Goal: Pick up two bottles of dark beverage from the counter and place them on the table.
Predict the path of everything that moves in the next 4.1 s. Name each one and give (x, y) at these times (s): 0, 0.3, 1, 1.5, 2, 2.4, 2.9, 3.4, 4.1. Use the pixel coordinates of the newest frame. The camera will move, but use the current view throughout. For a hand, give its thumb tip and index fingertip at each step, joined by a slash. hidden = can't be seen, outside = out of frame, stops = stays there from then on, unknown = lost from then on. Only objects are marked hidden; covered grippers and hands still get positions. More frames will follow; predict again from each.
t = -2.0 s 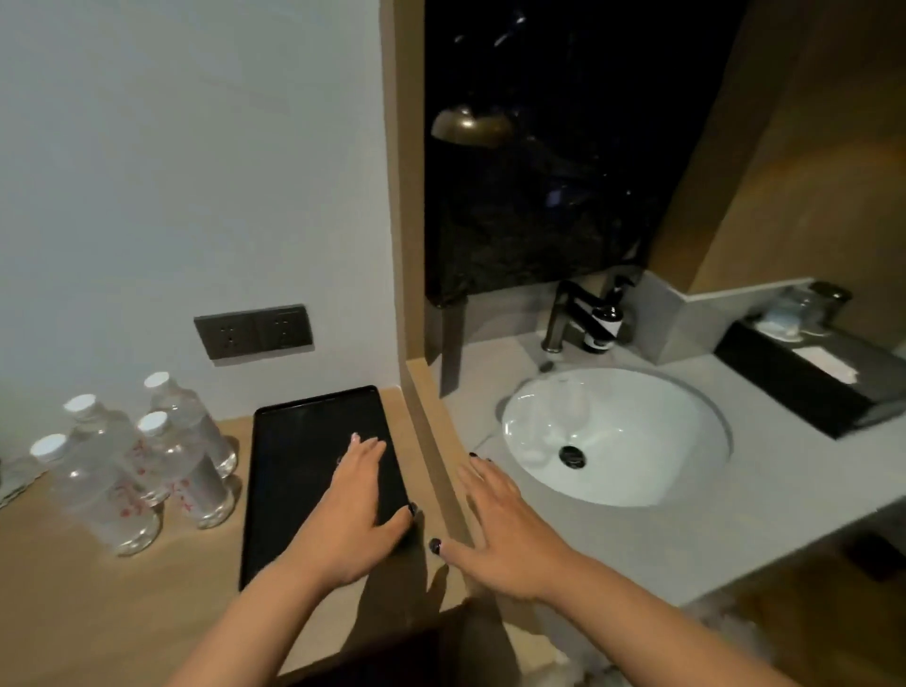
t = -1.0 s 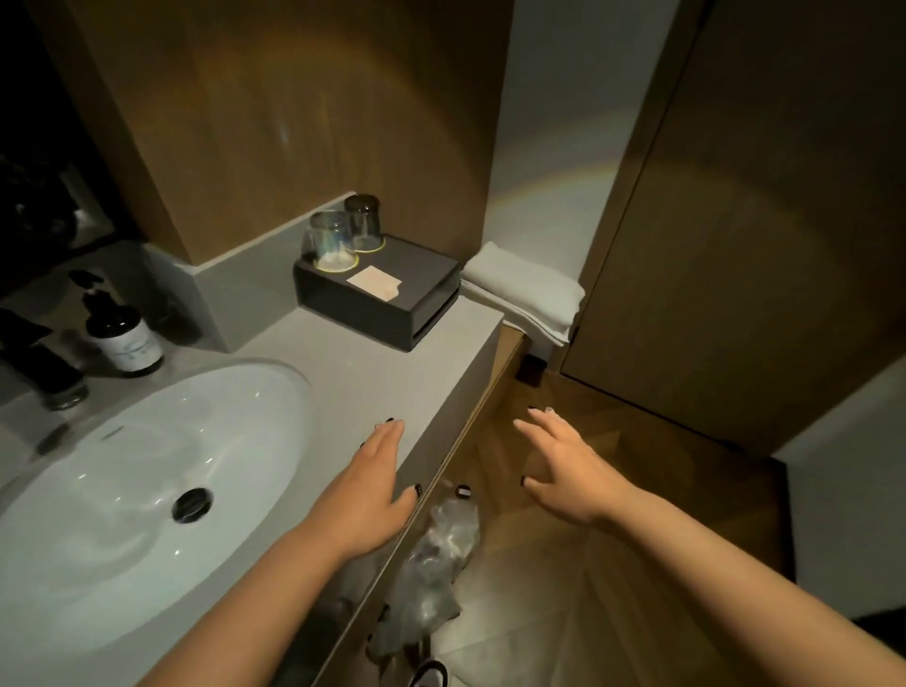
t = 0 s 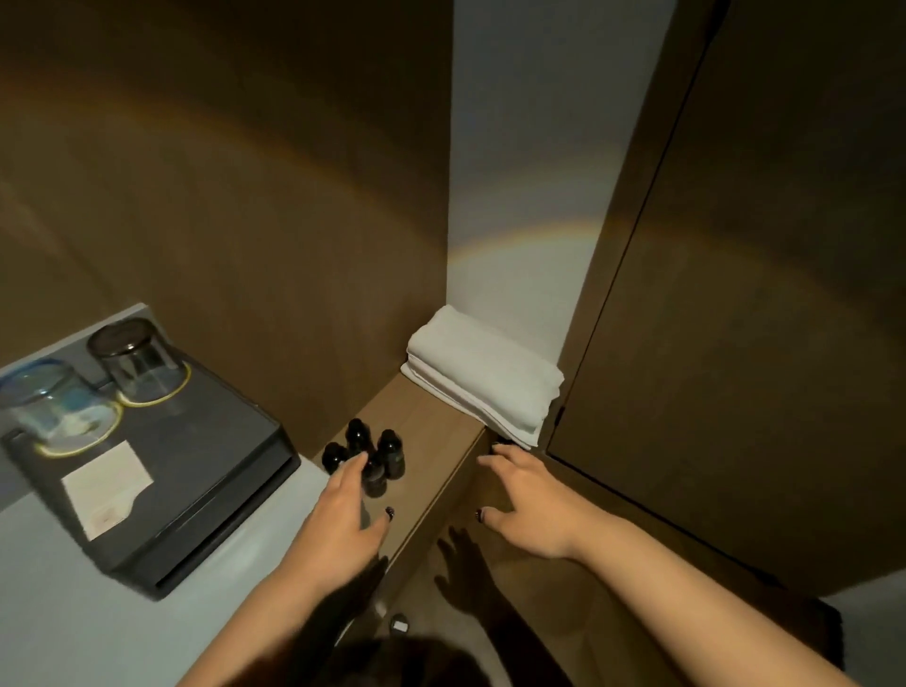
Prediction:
dark beverage bottle: (374, 476) (374, 476) (374, 476) (374, 476) (365, 484) (359, 479) (372, 456) (378, 479) (381, 501)
left hand: (391, 506)/(365, 439) (419, 464)/(389, 431) (379, 433)/(357, 430) (387, 439)/(368, 444) (373, 457)/(356, 453) (352, 453)/(343, 453) (340, 422)/(349, 427) (341, 451)/(358, 443) (358, 454)/(370, 460)
right hand: (476, 504)/(477, 446) (487, 452)/(477, 427) (438, 403)/(428, 392) (435, 427)/(425, 422) (431, 447)/(422, 438) (424, 422)/(413, 416) (399, 439)/(383, 420) (395, 459)/(383, 451) (385, 441)/(376, 433)

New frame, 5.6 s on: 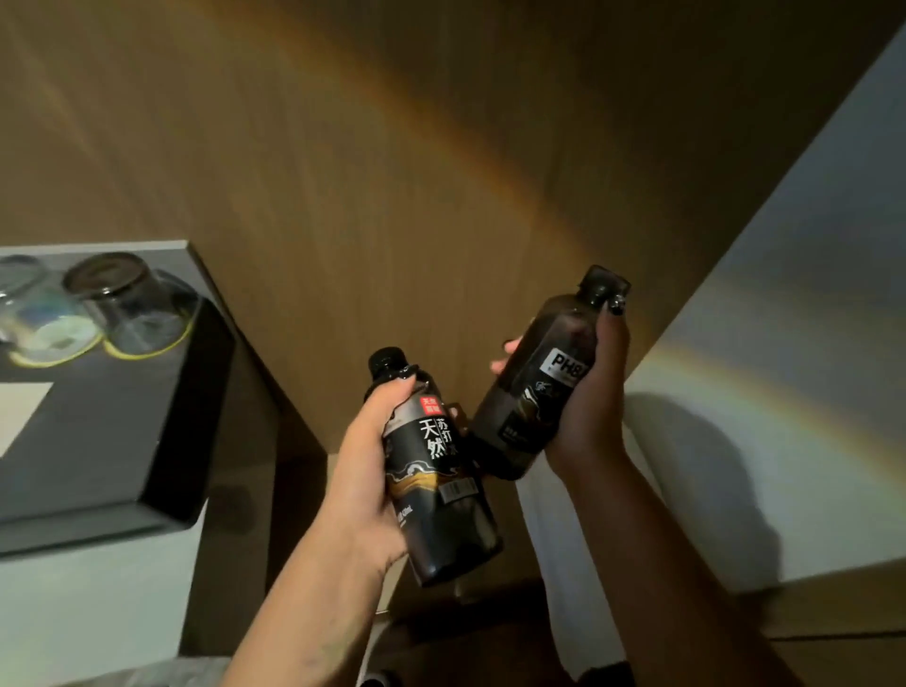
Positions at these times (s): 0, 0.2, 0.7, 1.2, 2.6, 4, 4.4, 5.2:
dark beverage bottle: (430, 470) (381, 505) outside hidden hidden outside outside outside
dark beverage bottle: (545, 377) (527, 423) (312, 608) outside hidden outside outside outside
left hand: (422, 381)/(451, 406) (365, 410)/(406, 431) outside/(54, 608) unknown
right hand: (587, 306)/(521, 328) (559, 327)/(496, 368) (301, 443)/(256, 553) outside unknown

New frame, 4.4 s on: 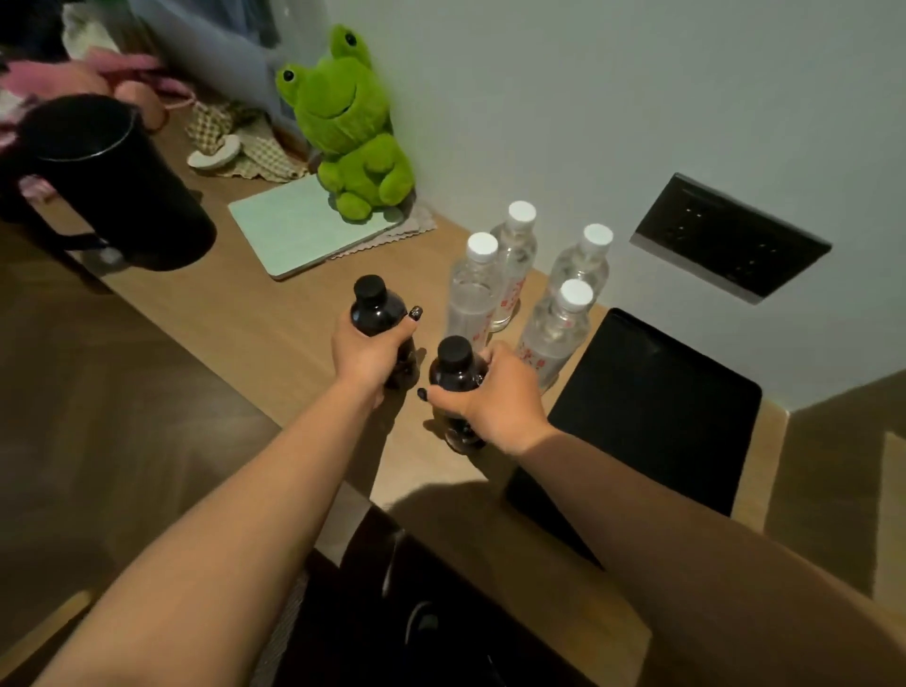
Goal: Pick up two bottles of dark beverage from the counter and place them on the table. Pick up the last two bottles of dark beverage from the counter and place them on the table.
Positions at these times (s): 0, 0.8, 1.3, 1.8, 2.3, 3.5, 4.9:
dark beverage bottle: (457, 392) (452, 369) (453, 375) (453, 375) (453, 375) hidden hidden
left hand: (417, 320)/(387, 306) (427, 314)/(383, 293) (414, 359)/(363, 347) (801, 682)/(692, 579) outside unknown
right hand: (430, 390)/(468, 363) (426, 376)/(461, 337) (510, 474)/(552, 391) outside outside unknown

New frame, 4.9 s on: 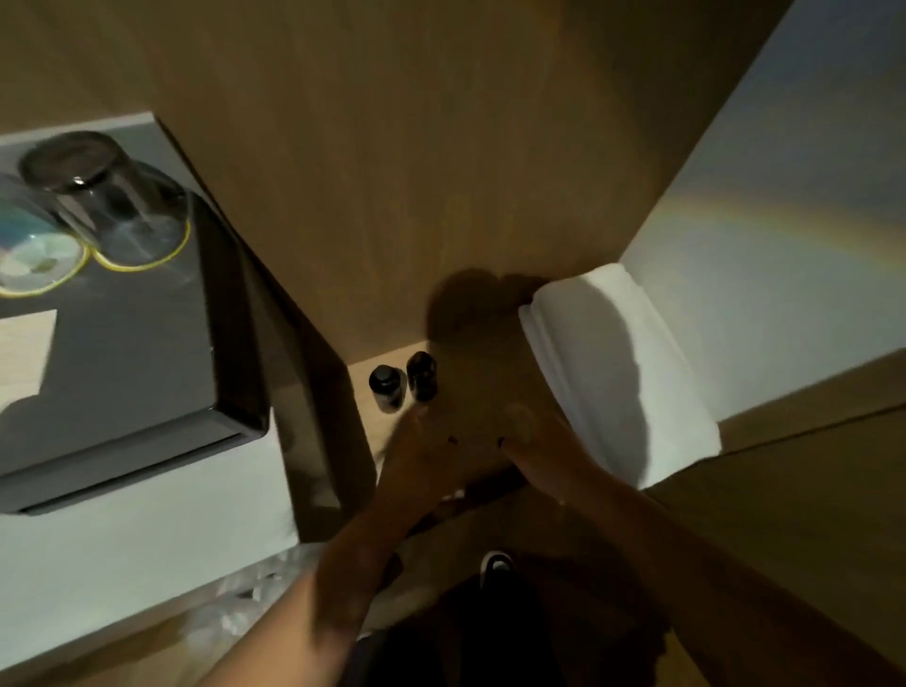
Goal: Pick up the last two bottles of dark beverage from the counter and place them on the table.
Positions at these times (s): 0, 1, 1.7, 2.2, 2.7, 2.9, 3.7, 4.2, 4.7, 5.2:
dark beverage bottle: (386, 387) (389, 377) (433, 396) (486, 402) (502, 400) (510, 369) (556, 191) (448, 132) hidden hidden
dark beverage bottle: (422, 375) (422, 375) (422, 375) (422, 375) (418, 368) (424, 353) (446, 201) (73, 300) hidden hidden
left hand: (456, 449)/(451, 441) (398, 378)/(384, 358) (428, 384)/(420, 371) (421, 372)/(394, 364) (440, 368)/(417, 359) (443, 345)/(418, 339) (439, 141)/(484, 180) unknown
right hand: (507, 432)/(508, 400) (454, 400)/(449, 392) (430, 432)/(422, 383) (473, 426)/(480, 406) (490, 428)/(495, 411) (494, 394)/(503, 377) (579, 80)/(512, 180) outside/(353, 117) unknown

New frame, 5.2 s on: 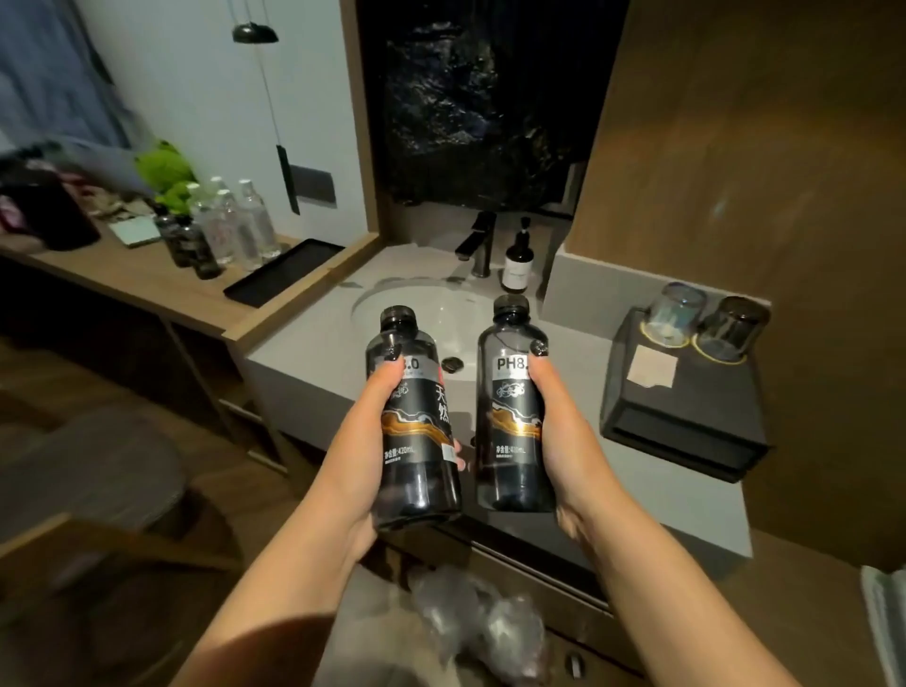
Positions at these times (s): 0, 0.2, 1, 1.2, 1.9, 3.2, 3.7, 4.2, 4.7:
dark beverage bottle: (514, 408) (449, 377) (275, 264) (232, 248) (197, 212) (210, 203) (238, 242) (195, 265) (162, 271)
dark beverage bottle: (411, 421) (350, 387) (191, 258) (140, 242) (138, 213) (179, 199) (194, 231) (130, 261) (129, 257)
left hand: (411, 361)/(445, 393) (353, 342)/(379, 369) (205, 237)/(226, 266) (156, 224)/(178, 251) (151, 199)/(166, 220) (188, 199)/(193, 199) (200, 234)/(208, 228) (139, 269)/(145, 258) (144, 256)/(136, 247)
right hand: (519, 359)/(487, 398) (452, 333)/(424, 370) (268, 230)/(263, 266) (228, 219)/(222, 245) (196, 191)/(189, 209) (215, 187)/(210, 201) (241, 229)/(239, 238) (194, 253)/(206, 259) (146, 263)/(181, 265)

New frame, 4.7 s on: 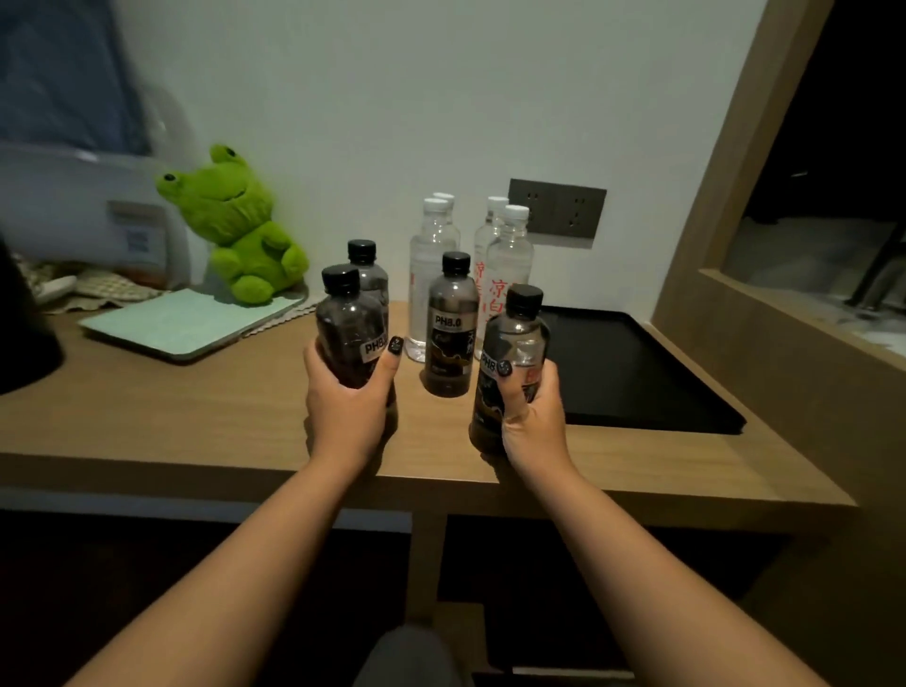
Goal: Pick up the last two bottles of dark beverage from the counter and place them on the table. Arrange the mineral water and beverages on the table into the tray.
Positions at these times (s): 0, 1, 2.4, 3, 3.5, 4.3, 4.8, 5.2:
dark beverage bottle: (510, 371) (384, 331) (356, 323) stops
dark beverage bottle: (355, 354) (303, 305) stops
clear water bottle with white cap: (507, 269) (507, 269) (507, 269) (511, 287) (552, 267) (563, 264) stops
clear water bottle with white cap: (429, 272) (429, 272) (429, 272) (429, 272) (429, 272) (429, 272) (430, 272) (448, 278)
clear water bottle with white cap: (488, 244) (488, 244) (488, 244) (488, 244) (488, 244) (488, 244) (488, 244) (491, 267)
left hand: (392, 348)/(340, 330) (334, 318)/(285, 278) (508, 316)/(488, 275) (486, 295)/(494, 295) (511, 331)/(497, 307) (532, 317)/(524, 275) (456, 298)/(407, 262) (464, 306)/(424, 279)
right hand: (491, 355)/(505, 352) (342, 339)/(417, 295) (548, 300)/(560, 274) (504, 339)/(516, 299) (523, 320)/(553, 276) (545, 302)/(572, 282) (547, 308)/(583, 286) (489, 263)/(513, 251)

